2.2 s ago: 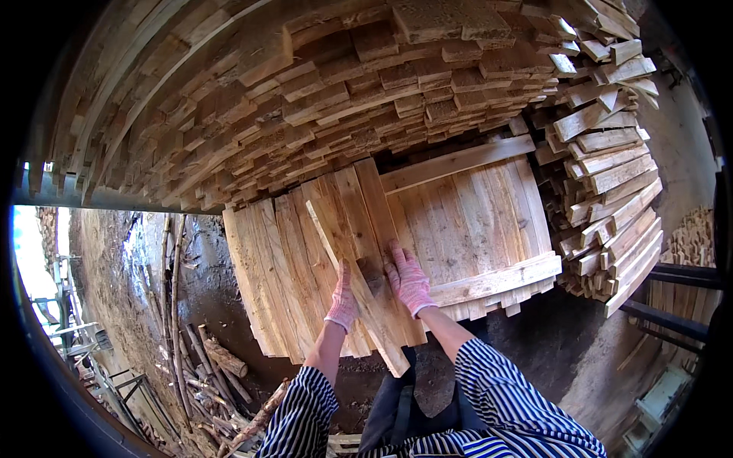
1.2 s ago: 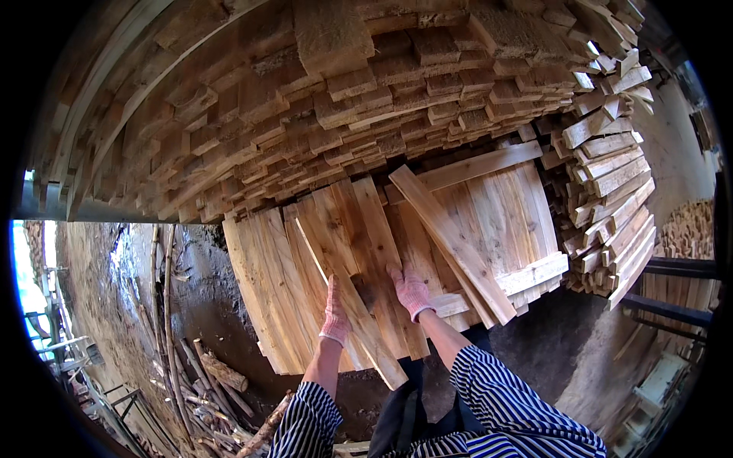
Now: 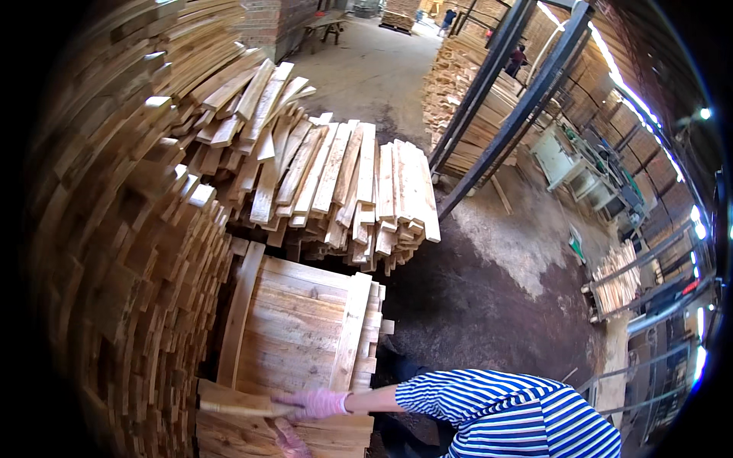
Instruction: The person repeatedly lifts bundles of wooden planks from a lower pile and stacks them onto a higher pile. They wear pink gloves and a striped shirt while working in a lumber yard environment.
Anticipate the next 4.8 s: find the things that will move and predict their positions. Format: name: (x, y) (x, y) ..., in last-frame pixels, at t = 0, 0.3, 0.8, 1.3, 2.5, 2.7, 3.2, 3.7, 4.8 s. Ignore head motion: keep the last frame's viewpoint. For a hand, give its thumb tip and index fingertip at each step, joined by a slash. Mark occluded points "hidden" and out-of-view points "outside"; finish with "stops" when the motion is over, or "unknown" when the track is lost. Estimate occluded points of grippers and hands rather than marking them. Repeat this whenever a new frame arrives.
light wooden plank: (275, 410) (297, 397) (291, 399) hidden hidden hidden hidden hidden hidden
bundle of wooden planks: (412, 189) (412, 189) (412, 189) (418, 182) (410, 180) (403, 178) (414, 208) (416, 219) (259, 280)
left hand: (277, 423)/(267, 418) (283, 416)/(266, 417) (294, 396)/(271, 397) (383, 267)/(375, 268) (387, 215)/(390, 230) (389, 214)/(390, 227) (432, 249)/(411, 257) (412, 235)/(410, 244) (309, 314)/(287, 304)
right hand: (288, 413)/(277, 393) (285, 404)/(270, 391) (340, 335)/(338, 312) (416, 244)/(438, 235) (398, 202)/(418, 214) (399, 208)/(414, 220) (408, 263)/(401, 266) (415, 254)/(408, 256) (301, 301)/(280, 289)

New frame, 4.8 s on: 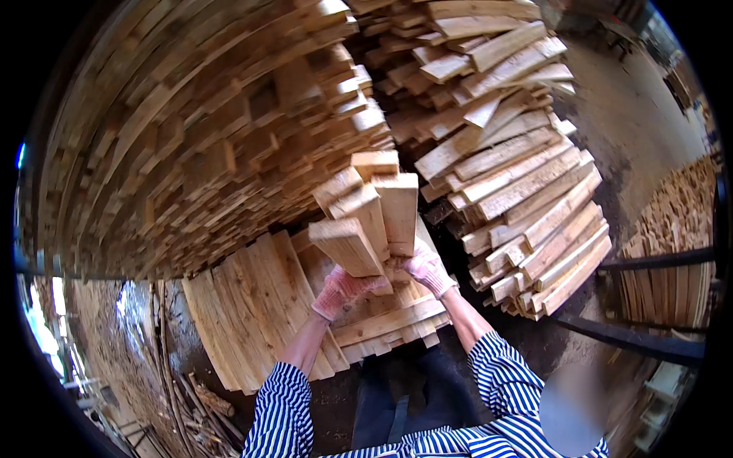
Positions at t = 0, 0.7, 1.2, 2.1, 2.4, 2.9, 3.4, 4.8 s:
bundle of wooden planks: (369, 223) (297, 324) (278, 327) (291, 324) (304, 321) (287, 331) (294, 337) hidden
light wooden plank: hidden (382, 268) (379, 267) (379, 267) (379, 267) (379, 267) (327, 295) hidden
left hand: (380, 284)/(377, 256) (292, 326)/(306, 319) (275, 318)/(286, 312) (297, 314)/(310, 314) (302, 314)/(313, 310) (281, 311)/(295, 309) (281, 312)/(294, 308) (338, 329)/(317, 312)
right hand: (390, 266)/(386, 239) (374, 283)/(392, 253) (318, 305)/(321, 278) (298, 336)/(327, 311) (317, 324)/(342, 306) (336, 285)/(348, 260) (317, 303)/(330, 280) (405, 342)/(418, 321)

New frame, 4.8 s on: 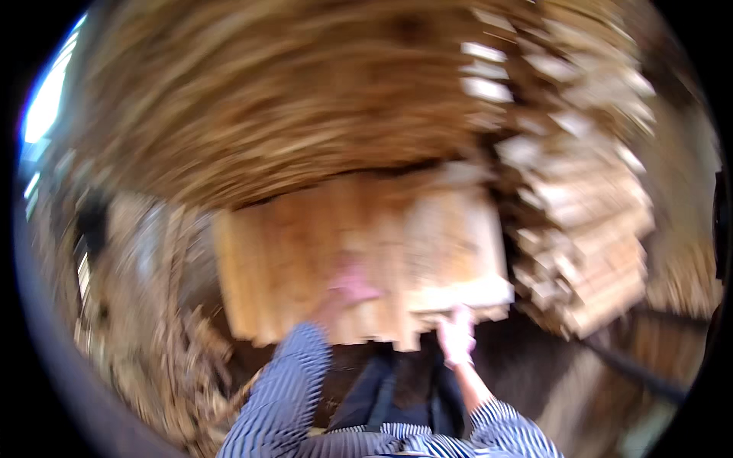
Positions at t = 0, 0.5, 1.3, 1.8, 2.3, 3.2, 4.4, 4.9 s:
bundle of narrow wooden planks: hidden (611, 251) (615, 253) (621, 265) (586, 264) (430, 254) (426, 258) hidden
left hand: (375, 299)/(354, 277) (514, 281)/(505, 263) (573, 261)/(572, 232) (579, 307)/(565, 295) (577, 257)/(564, 249) (393, 237)/(406, 236) (373, 274)/(354, 228) (507, 279)/(504, 251)
right hand: (437, 325)/(453, 306) (559, 290)/(578, 285) (588, 280)/(596, 285) (590, 302)/(588, 292) (531, 328)/(544, 297) (421, 295)/(444, 258) (412, 258)/(428, 239) (585, 292)/(593, 315)

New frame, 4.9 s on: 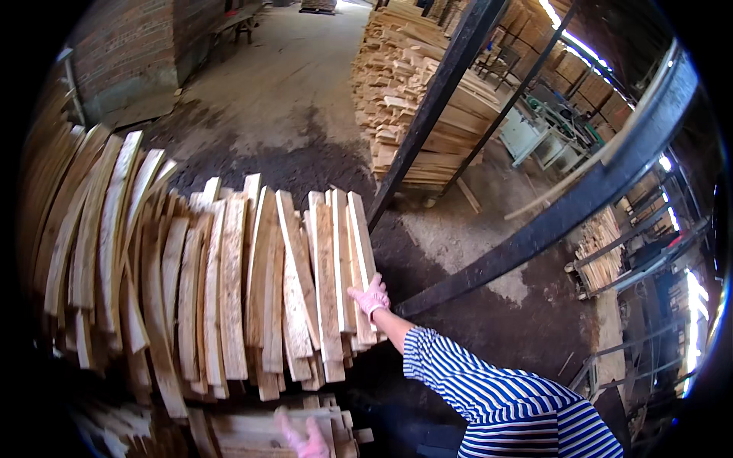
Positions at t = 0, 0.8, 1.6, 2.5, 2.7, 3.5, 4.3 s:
bundle of wide wooden planks: (350, 266) (335, 260) (362, 342) outside outside outside outside
left hand: (309, 420)/(279, 414) (335, 301)/(313, 291) (370, 393)/(356, 381) outside outside outside outside
right hand: (348, 290)/(378, 272) (339, 298)/(363, 289) (363, 370)/(354, 371) outside outside outside outside

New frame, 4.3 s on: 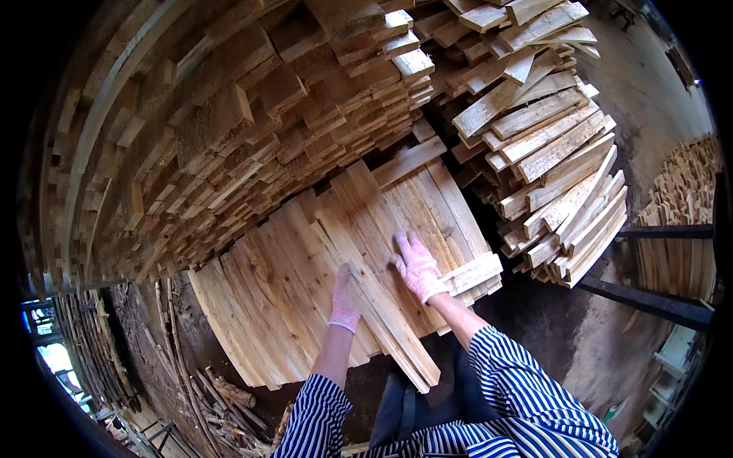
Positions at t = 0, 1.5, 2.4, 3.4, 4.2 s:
bundle of wide wooden planks: (369, 298) (423, 239) hidden hidden hidden
bundle of wooden planks: (552, 135) (552, 135) (559, 138) (602, 208) hidden
left hand: (345, 265)/(360, 259) (405, 258)/(370, 228) (504, 144)/(492, 151) (588, 286)/(580, 265) (603, 418)/(608, 397)
right hand: (391, 262)/(399, 235) (424, 247)/(431, 221) (564, 195)/(559, 193) (558, 259)/(555, 245) (583, 352)/(595, 341)

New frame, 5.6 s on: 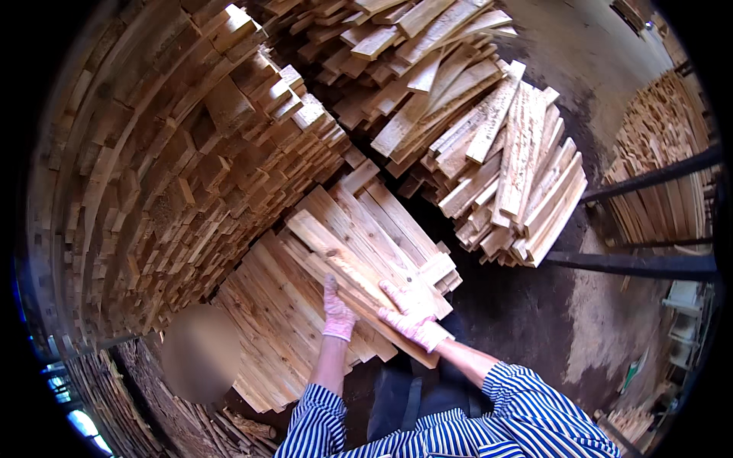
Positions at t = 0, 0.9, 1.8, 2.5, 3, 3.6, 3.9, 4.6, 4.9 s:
bundle of wooden planks: (357, 286) (381, 252) (379, 237) hidden hidden hidden hidden hidden hidden
speckled wooden plank: (515, 155) (515, 155) (515, 155) (504, 235) (436, 255) (413, 217) (414, 230) (396, 220) (395, 211)
left hand: (329, 275)/(347, 262) (357, 244)/(376, 242) (365, 276)/(329, 242) (492, 194)/(493, 208) (427, 218)/(442, 220) (388, 281)/(347, 249) (389, 283)/(349, 250) (387, 284)/(347, 249) (381, 284)/(344, 248)
right hand: (381, 313)/(386, 281) (380, 279)/(386, 244) (461, 185)/(489, 160) (509, 307)/(524, 267) (448, 277)/(457, 243) (411, 230)/(414, 206) (420, 228)/(422, 205) (406, 217)/(412, 202) (407, 206)/(414, 185)

